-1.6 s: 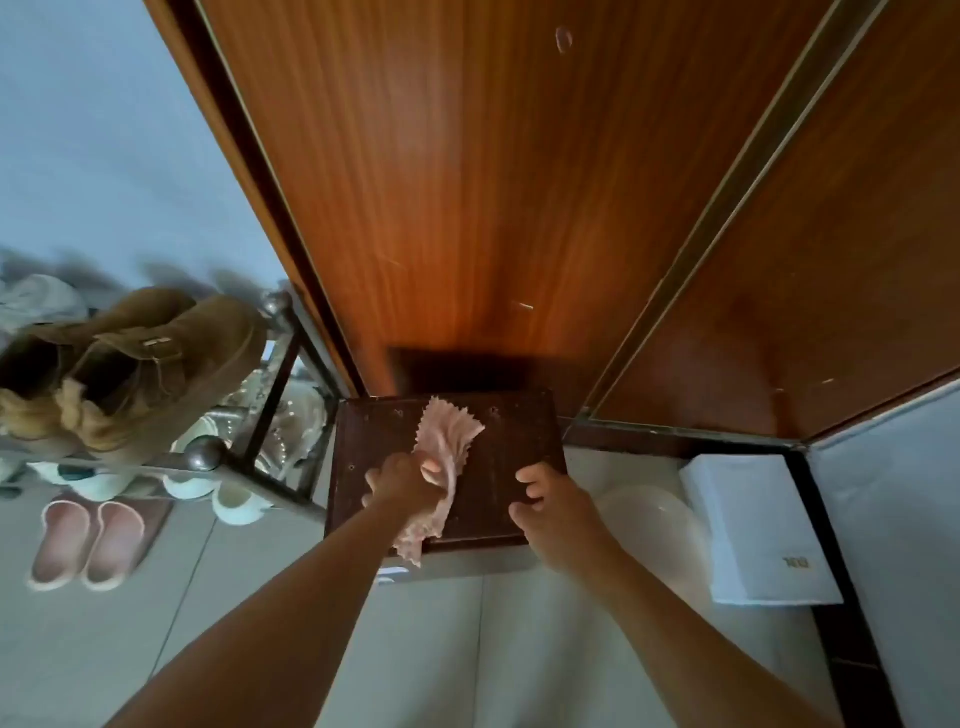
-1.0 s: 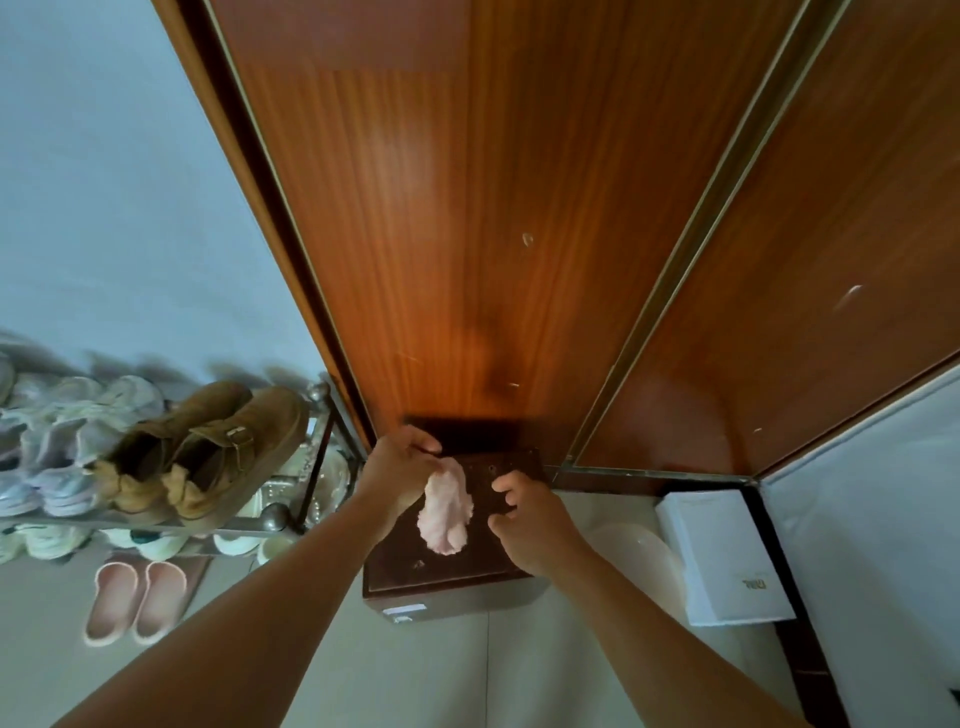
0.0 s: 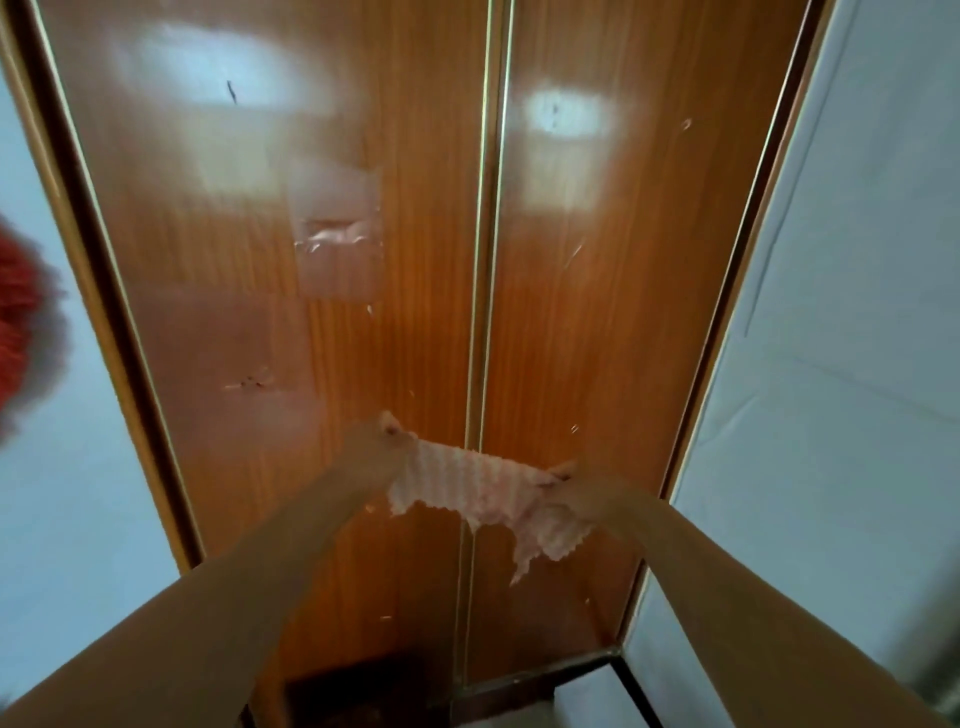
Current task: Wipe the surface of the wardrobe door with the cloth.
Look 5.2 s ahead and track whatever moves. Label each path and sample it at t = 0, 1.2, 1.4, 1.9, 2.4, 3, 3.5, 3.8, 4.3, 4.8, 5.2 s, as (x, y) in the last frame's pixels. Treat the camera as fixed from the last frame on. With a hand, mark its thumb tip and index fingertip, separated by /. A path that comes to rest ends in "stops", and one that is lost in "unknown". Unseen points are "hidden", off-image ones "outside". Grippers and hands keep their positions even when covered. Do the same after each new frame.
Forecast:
pink cleaning cloth: (487, 491) (601, 345) (589, 320) (600, 253) (641, 168) (644, 12) (625, 17) (532, 65) outside outside outside
left hand: (411, 435)/(411, 439) (564, 325)/(569, 321) (528, 286)/(546, 289) (610, 215)/(592, 214) (628, 146)/(626, 140) (565, 41)/(574, 21) (502, 67)/(514, 15) (503, 64)/outside outside outside outside
right hand: (534, 492)/(529, 495) (622, 326)/(616, 321) (654, 304)/(646, 306) (611, 225)/(596, 206) (643, 130)/(640, 126) (645, 30)/(654, 3) (612, 5)/outside (609, 77)/(619, 63) (524, 9)/outside outside outside

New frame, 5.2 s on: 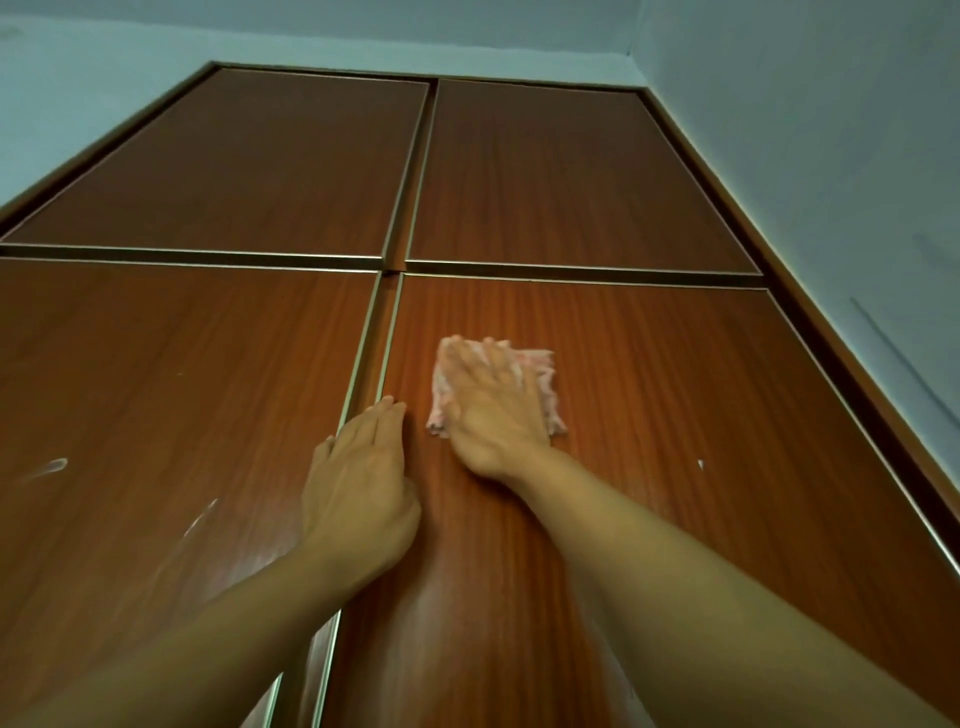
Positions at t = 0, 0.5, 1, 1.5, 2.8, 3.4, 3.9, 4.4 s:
pink cleaning cloth: (495, 390) (493, 352) (724, 355) (695, 454) (625, 511) (445, 571) outside outside
left hand: (405, 468)/(403, 387) (373, 435)/(372, 340) (475, 412)/(488, 375) (558, 465)/(565, 423) (355, 634)/(372, 529) outside/(290, 659) outside outside
right hand: (446, 393)/(447, 334) (444, 346)/(455, 296) (684, 333)/(689, 304) (672, 446)/(648, 388) (592, 501)/(602, 435) (381, 586)/(390, 503) outside/(712, 632) outside

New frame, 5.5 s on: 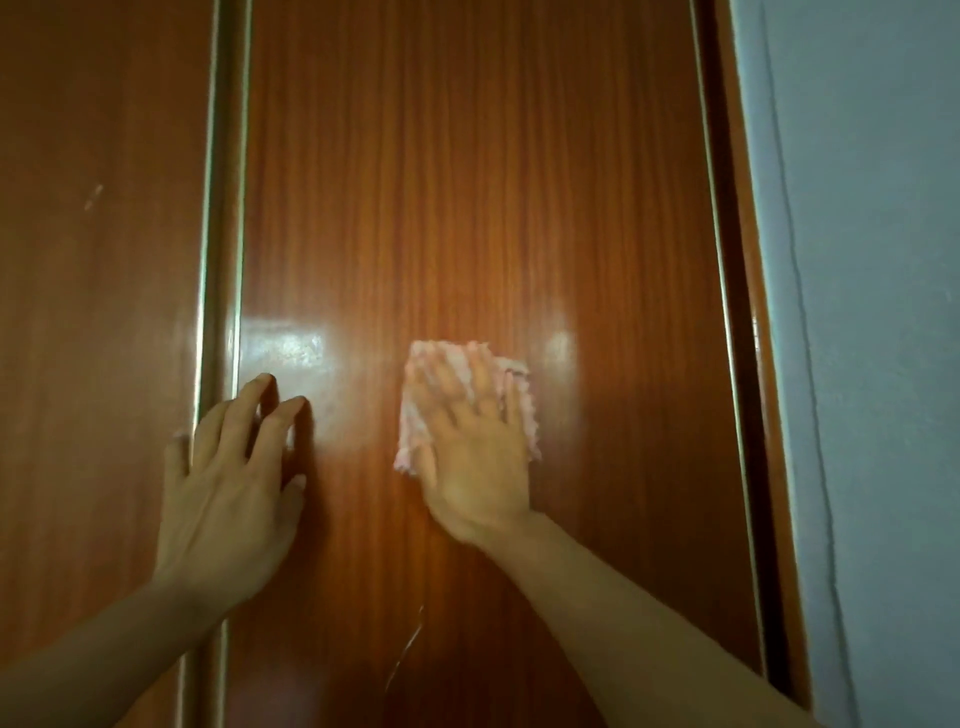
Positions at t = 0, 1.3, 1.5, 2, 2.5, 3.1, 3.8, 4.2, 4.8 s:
pink cleaning cloth: (466, 407) outside (426, 549) (521, 546) (638, 559) (714, 510) (509, 531) (417, 470) (314, 645)
left hand: (293, 490)/(291, 411) outside/(255, 623) outside/(277, 599) outside/(368, 584) outside/(431, 573) outside/(495, 585) outside/(342, 625) outside/(277, 671) outside
right hand: (419, 437)/(416, 361) outside (390, 588)/(359, 521) (484, 586)/(452, 522) (599, 592)/(570, 529) (667, 522)/(671, 456) (464, 554)/(454, 487) (372, 488)/(367, 419) (262, 668)/(247, 600)

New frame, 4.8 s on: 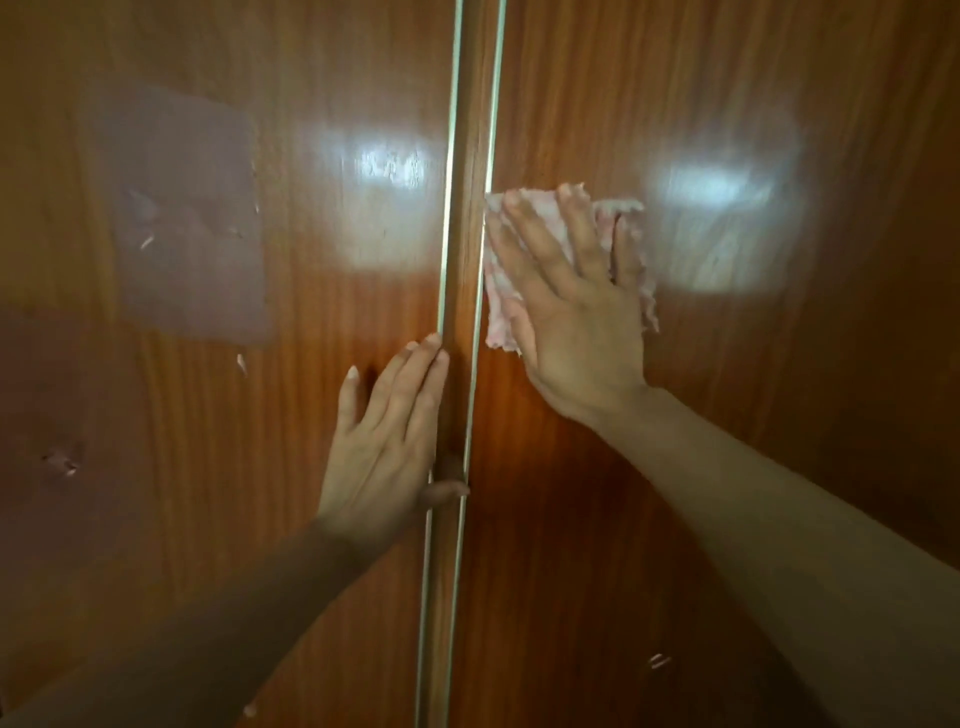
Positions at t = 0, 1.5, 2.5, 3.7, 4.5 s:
pink cleaning cloth: (567, 270) outside (800, 702) (536, 659) outside
left hand: (465, 494)/(434, 351) (703, 590)/(746, 518) (583, 686)/(588, 612) (462, 713)/(452, 622) outside/(418, 689)
right hand: (511, 286)/(502, 211) (934, 450)/outside (749, 693)/(750, 636) (493, 670)/(477, 620) outside/(442, 701)

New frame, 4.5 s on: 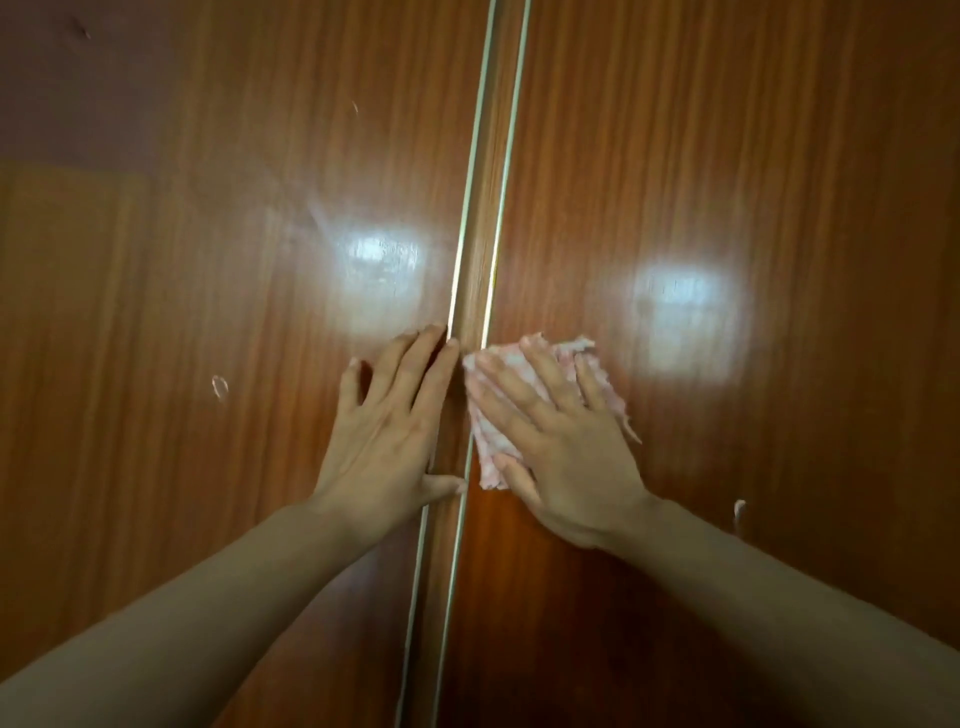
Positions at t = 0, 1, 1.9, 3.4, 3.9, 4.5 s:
pink cleaning cloth: (546, 410) (821, 409) (934, 460) outside outside outside
left hand: (461, 494)/(446, 344) (609, 555)/(605, 451) (693, 542)/(717, 448) outside/(649, 722) outside/(502, 675) outside/(435, 662)
right hand: (493, 447)/(472, 373) (759, 420)/(771, 341) (860, 465)/(882, 391) outside outside outside/(498, 726)

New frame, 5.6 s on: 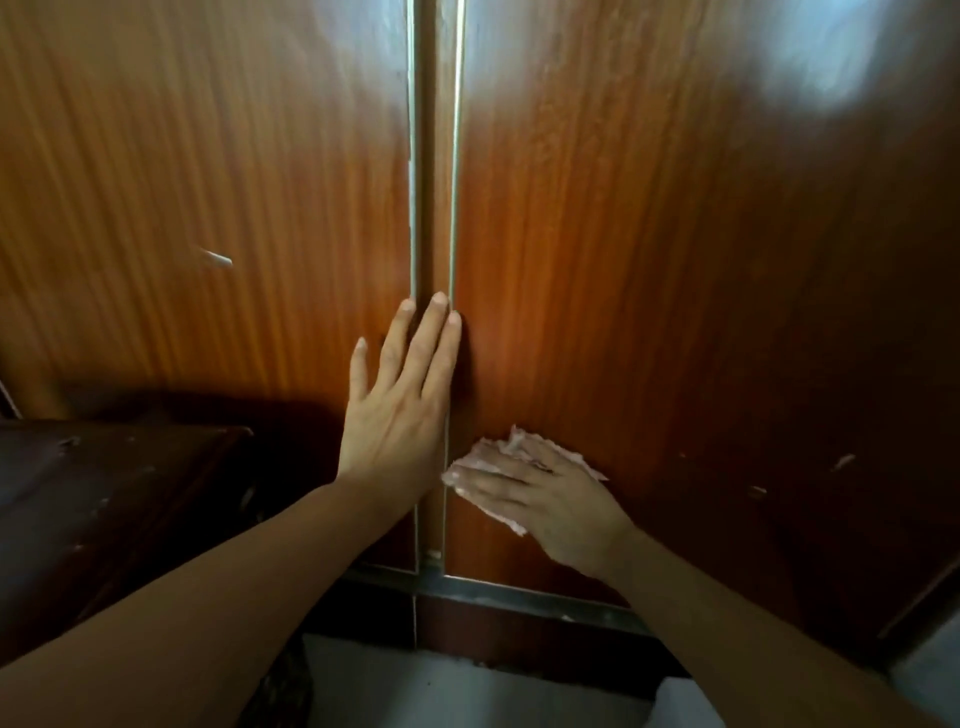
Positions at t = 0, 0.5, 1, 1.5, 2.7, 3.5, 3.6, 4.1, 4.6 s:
pink cleaning cloth: (521, 477) (633, 499) (733, 522) (819, 533) (839, 548) (661, 511) (632, 462) (564, 499) (496, 570)
left hand: (462, 415)/(448, 315) (503, 452)/(528, 375) (581, 483)/(613, 396) (628, 524)/(720, 438) (566, 548)/(629, 472) (444, 553)/(475, 472) (441, 544)/(469, 467) (428, 559)/(443, 477) (419, 554)/(446, 470)
right hand: (537, 496)/(465, 468) (628, 517)/(566, 489) (727, 537)/(667, 512) (786, 548)/(754, 505) (757, 539)/(813, 494) (649, 514)/(603, 486) (592, 475)/(580, 436) (565, 515)/(508, 487) (505, 586)/(459, 564)

